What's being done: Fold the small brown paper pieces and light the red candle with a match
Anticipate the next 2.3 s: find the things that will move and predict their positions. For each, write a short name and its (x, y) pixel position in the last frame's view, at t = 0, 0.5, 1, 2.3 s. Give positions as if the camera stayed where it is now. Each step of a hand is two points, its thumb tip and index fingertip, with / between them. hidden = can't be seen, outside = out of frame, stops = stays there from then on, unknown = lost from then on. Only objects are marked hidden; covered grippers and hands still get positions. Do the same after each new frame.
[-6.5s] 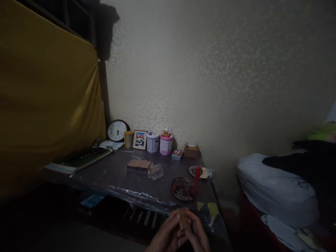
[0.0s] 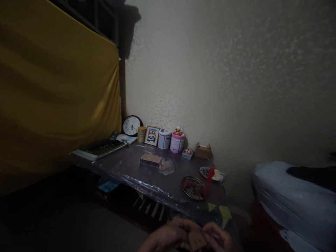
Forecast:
left hand: (187, 247)/(203, 237) (189, 242)/(200, 227) (187, 245)/(200, 233) (188, 245)/(201, 234)

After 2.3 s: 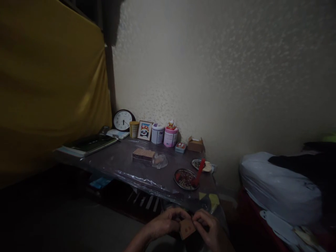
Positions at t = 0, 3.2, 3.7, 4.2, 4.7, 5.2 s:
small brown matchbox: (187, 228) (187, 231) (188, 232) (187, 224) (187, 214) (187, 211)
wooden matchstick: hidden hidden hidden (200, 216) (201, 204) (196, 205)
left hand: (179, 232)/(192, 220) (180, 239)/(190, 224) (181, 239)/(190, 224) (177, 230)/(188, 214) (182, 221)/(187, 204) (184, 219)/(187, 203)

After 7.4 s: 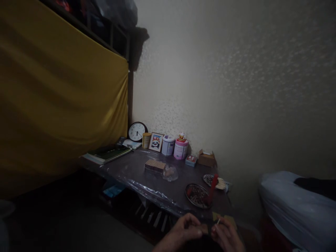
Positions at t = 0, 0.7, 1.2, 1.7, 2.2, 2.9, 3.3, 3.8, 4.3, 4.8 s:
small brown matchbox: (203, 230) (205, 231) (208, 232) (208, 231) (211, 233) (206, 228) stops
wooden matchstick: hidden (220, 224) (223, 225) (226, 226) (224, 228) (211, 225) stops
left hand: (201, 235)/(199, 226) (200, 227)/(199, 227) (203, 236)/(202, 230) (205, 239)/(202, 229) (205, 242)/(204, 226) (202, 228)/(199, 223) stops

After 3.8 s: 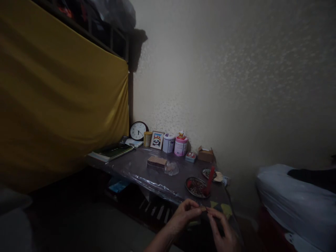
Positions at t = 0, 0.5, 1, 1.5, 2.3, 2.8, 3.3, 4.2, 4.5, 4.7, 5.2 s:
small brown matchbox: (204, 211) (204, 212) (204, 212) (204, 212) (204, 213) (205, 212) (205, 213) (203, 205) (206, 204) stops
wooden matchstick: (208, 211) (207, 211) (207, 211) (208, 211) (209, 211) (210, 211) (210, 211) (214, 203) (214, 203) (218, 206) (215, 206)
left hand: (200, 211)/(198, 208) (200, 211)/(198, 208) (201, 211)/(199, 209) (200, 212)/(198, 209) (201, 212)/(199, 209) (201, 213)/(199, 210) (201, 213)/(200, 210) (198, 205)/(197, 202) (200, 204)/(200, 201) stops
right hand: (209, 218)/(207, 215) (209, 218)/(207, 214) (210, 218)/(207, 214) (210, 218)/(208, 213) (214, 218)/(210, 212) (215, 217)/(212, 214) (214, 217)/(212, 214) (221, 210)/(217, 208) (222, 211)/(218, 209) (224, 211)/(220, 208) (221, 212)/(217, 210)

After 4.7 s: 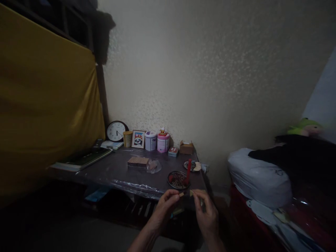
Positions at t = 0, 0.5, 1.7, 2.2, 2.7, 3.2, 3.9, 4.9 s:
wooden matchstick: (192, 194) (189, 194) (197, 189) (195, 195) (203, 188) (202, 180) (199, 172) (197, 161)
right hand: (197, 196)/(193, 195) (194, 198)/(191, 197) (202, 193)/(201, 192) (196, 200)/(193, 196) (208, 191)/(206, 191) (208, 181)/(207, 182) (205, 174)/(205, 174) (201, 164)/(201, 164)

